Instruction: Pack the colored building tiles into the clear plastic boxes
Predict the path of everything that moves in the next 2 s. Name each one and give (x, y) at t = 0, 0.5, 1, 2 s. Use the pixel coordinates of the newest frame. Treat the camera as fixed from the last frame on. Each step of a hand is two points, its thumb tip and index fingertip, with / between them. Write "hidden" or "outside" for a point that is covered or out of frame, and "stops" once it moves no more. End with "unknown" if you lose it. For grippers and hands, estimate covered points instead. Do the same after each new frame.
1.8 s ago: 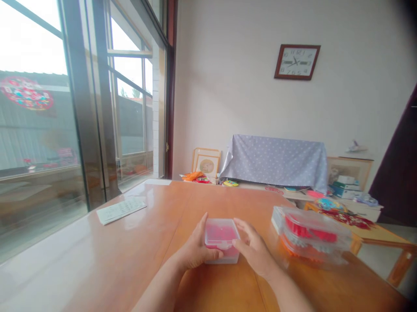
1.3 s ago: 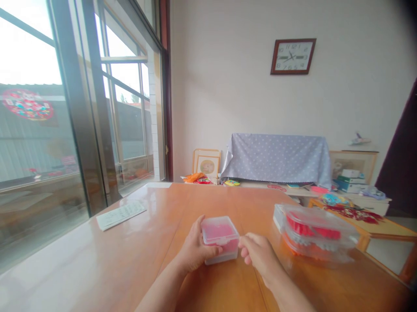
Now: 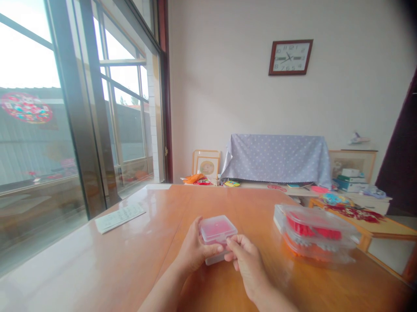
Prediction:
small clear hinged box: (218, 238) (222, 240) (217, 246) (206, 234)
bunch of red lattice tiles: (218, 237) (221, 241) (217, 239) (205, 237)
left hand: (222, 247)/(203, 218) (220, 247)/(204, 219) (205, 223)/(205, 228) (192, 224)/(193, 215)
right hand: (229, 238)/(231, 246) (235, 235)/(235, 243) (235, 235)/(232, 241) (226, 240)/(220, 235)

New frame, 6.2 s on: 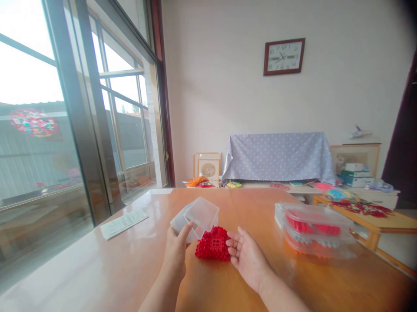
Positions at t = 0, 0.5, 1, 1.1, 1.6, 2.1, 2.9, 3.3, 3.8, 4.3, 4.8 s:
small clear hinged box: (192, 221) (201, 222) (213, 227) (215, 226) (237, 209) (254, 209) (257, 206) stops
bunch of red lattice tiles: (214, 245) (214, 245) (214, 245) (214, 245) (214, 245) (214, 245) (209, 245) (217, 249) (219, 248) (220, 251) (224, 251)
left hand: (192, 222)/(187, 219) (187, 222)/(195, 223) (196, 222)/(211, 226) (196, 222)/(211, 226) (189, 222)/(192, 224) (193, 222)/(194, 226) (209, 267)/(211, 232) (212, 255)/(214, 247) (205, 232)/(206, 244) (201, 239)/(198, 234) (213, 249)/(215, 231)
right hand: (240, 228)/(229, 235) (228, 240)/(229, 226) (222, 245)/(219, 233) (222, 240)/(220, 234) (239, 212)/(239, 210) (255, 212)/(256, 207) (216, 264)/(211, 228) (233, 260)/(225, 234) (232, 241)/(229, 230) (235, 232)/(234, 232) (233, 239)/(234, 226)

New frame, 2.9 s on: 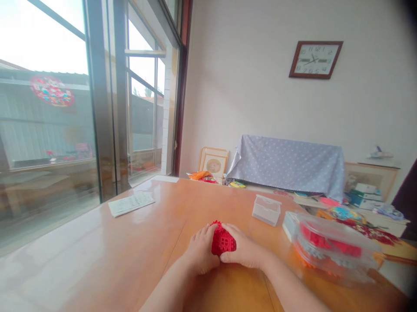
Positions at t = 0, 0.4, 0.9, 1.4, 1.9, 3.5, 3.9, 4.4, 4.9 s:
bunch of red lattice tiles: (222, 241) (231, 246) (233, 246) (232, 248) (236, 250) (228, 236) (232, 248) (235, 249) (236, 248)
left hand: (217, 261)/(220, 228) (221, 251)/(223, 243) (216, 227)/(215, 238) (209, 232)/(206, 227) (221, 244)/(224, 228) (218, 245)/(209, 230) (214, 237)/(213, 229) (223, 244)/(223, 242) (208, 224)/(209, 229)
right hand: (224, 260)/(221, 224) (241, 259)/(234, 233) (244, 240)/(239, 229) (246, 232)/(243, 231) (243, 238)/(243, 226) (248, 229)/(249, 238) (255, 231)/(255, 232) (248, 244)/(243, 234) (255, 234)/(255, 223)

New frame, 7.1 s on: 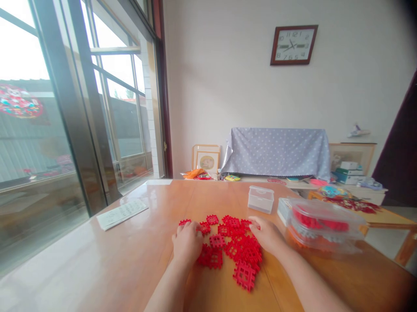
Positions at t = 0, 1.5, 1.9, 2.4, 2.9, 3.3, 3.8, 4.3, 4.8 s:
clear plastic tub: (321, 221) (321, 221) (323, 217) (323, 218) (307, 206) (242, 211) (223, 230) (219, 230) (220, 231)
clear plastic lid: (322, 211) (322, 211) (322, 208) (321, 208) (310, 197) (245, 203) (227, 223) stops
bunch of solid red tiles: (320, 222) (320, 222) (325, 220) (323, 220) (305, 207) (240, 215) (223, 232) stops
left hand: (196, 233)/(201, 232) (201, 220)/(198, 219) (206, 222)/(204, 222) (206, 222)/(205, 223) (206, 221)/(205, 223) (211, 217)/(214, 221) (215, 226)/(216, 221) (219, 228)/(213, 219) (224, 227)/(216, 219)
right hand: (252, 226)/(248, 219) (258, 209)/(257, 218) (279, 204)/(278, 199) (301, 214)/(298, 208) (299, 207)/(295, 204) (251, 218)/(248, 217) (232, 241)/(230, 238) (229, 232)/(226, 236) (229, 229)/(229, 239)

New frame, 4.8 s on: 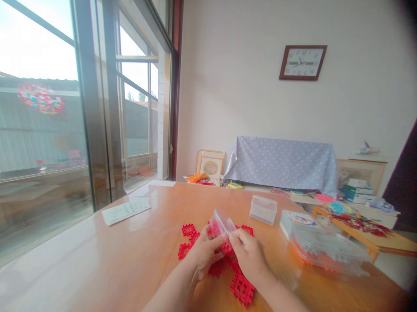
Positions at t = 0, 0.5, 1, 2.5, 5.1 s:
clear plastic tub: (221, 237) (222, 233) (218, 223) hidden (153, 221)
clear plastic lid: (226, 228) (240, 222) (248, 224) (252, 225) (154, 215)
bunch of solid red tiles: (222, 238) (225, 231) (227, 235) stops
left hand: (227, 232)/(219, 224) (221, 234)/(215, 227) (225, 236)/(214, 216) unknown
right hand: (231, 235)/(231, 245) (252, 223)/(249, 226) (266, 220)/(264, 222) (268, 219)/(266, 223) (246, 231)/(247, 223)

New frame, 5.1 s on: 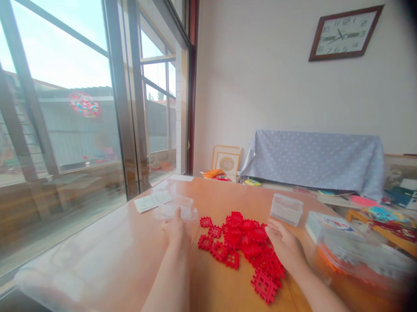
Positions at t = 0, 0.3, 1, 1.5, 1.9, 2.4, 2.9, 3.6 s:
bunch of solid red tiles: (244, 233) (244, 233) (255, 243) (256, 244) (253, 242) (248, 244) (252, 254) (261, 257)
right hand: (268, 229)/(268, 221) (252, 243)/(254, 226) (267, 233)/(267, 228) (274, 229)/(275, 240) (261, 225)/(259, 222) (227, 227)/(231, 213) (236, 222)/(234, 222) (262, 231)/(261, 223)

